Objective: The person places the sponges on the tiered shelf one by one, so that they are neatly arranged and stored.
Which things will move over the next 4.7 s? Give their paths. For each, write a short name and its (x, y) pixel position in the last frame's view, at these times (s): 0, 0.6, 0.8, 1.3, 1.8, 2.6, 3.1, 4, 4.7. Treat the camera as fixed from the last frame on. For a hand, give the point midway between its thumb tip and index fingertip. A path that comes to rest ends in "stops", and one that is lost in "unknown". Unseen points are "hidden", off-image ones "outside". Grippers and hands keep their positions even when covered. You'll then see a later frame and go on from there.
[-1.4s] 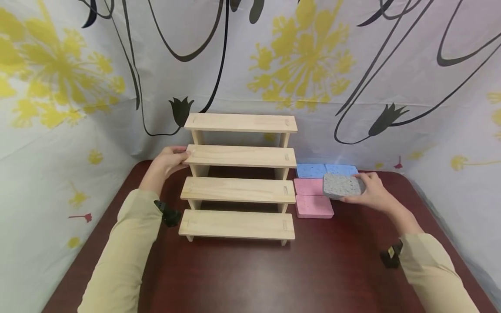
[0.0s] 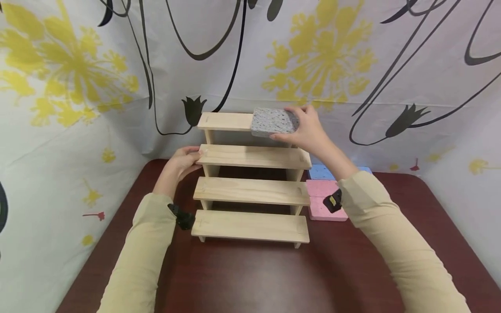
gray sponge: (274, 123) (244, 114) (237, 113) (232, 116) stops
gray sponge: (366, 191) (366, 191) (366, 191) (366, 191) (366, 191) (366, 191) (366, 191) (365, 191) (356, 153)
right hand: (282, 122) (252, 112) (245, 111) (242, 113) (269, 115) (343, 151) (361, 184) (370, 193) (361, 158)

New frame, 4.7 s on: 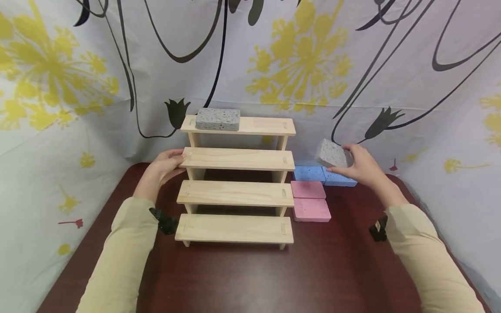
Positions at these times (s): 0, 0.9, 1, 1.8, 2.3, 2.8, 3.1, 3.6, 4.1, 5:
gray sponge: (335, 155) (270, 116) (268, 115) (261, 121) stops
pink sponge: (312, 210) (312, 210) (312, 210) (312, 210) (312, 210) (312, 210) (315, 207) (314, 212) (321, 195) (272, 160)
right hand: (341, 159) (274, 116) (270, 116) (266, 121) (302, 132) (317, 185) (315, 206) (317, 213) (327, 197) (276, 158)

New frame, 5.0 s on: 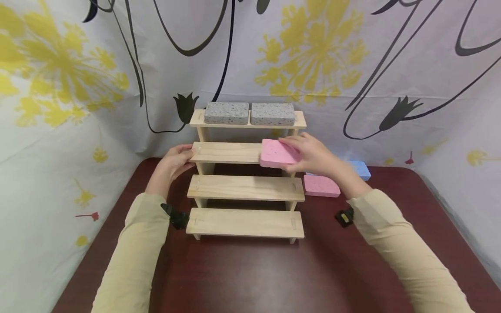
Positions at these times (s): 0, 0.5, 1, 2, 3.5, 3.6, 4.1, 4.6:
pink sponge: (281, 155) (230, 145) (224, 148) stops
pink sponge: (322, 185) (322, 185) (322, 185) (322, 185) (321, 188) (321, 188) (329, 183) (333, 161)
right hand: (285, 153) (234, 144) (226, 149) (293, 153) (328, 188) (329, 189) (339, 185) (344, 166)

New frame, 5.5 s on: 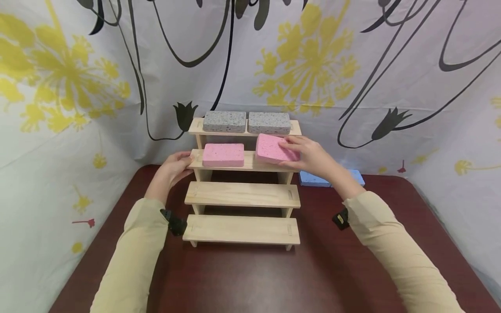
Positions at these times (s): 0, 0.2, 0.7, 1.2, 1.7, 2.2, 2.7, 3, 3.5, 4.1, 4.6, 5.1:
pink sponge: (277, 150) (270, 153) stops
blue sponge: (354, 177) (354, 177) (354, 177) (354, 177) (354, 177) (341, 177) (341, 185) (346, 197) (348, 201) (330, 192) (284, 198) (243, 186)
right hand: (286, 155) (278, 158) (274, 160) (291, 158) (334, 163) (347, 178) (347, 188) (351, 195) (353, 198) (330, 189) (282, 197) (240, 186)

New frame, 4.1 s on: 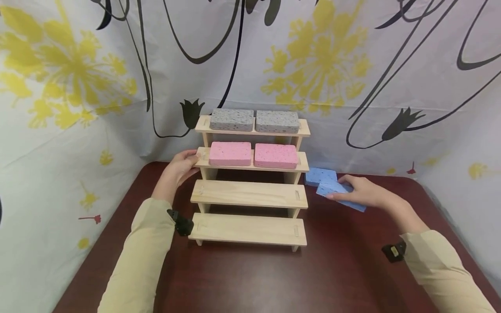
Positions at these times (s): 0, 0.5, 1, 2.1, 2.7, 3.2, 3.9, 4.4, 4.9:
blue sponge: (341, 194) (294, 199) (251, 186) (230, 187) stops
right hand: (338, 190) (290, 198) (247, 185) (228, 185) (226, 188) (230, 187) (326, 167) (329, 181) (322, 182)

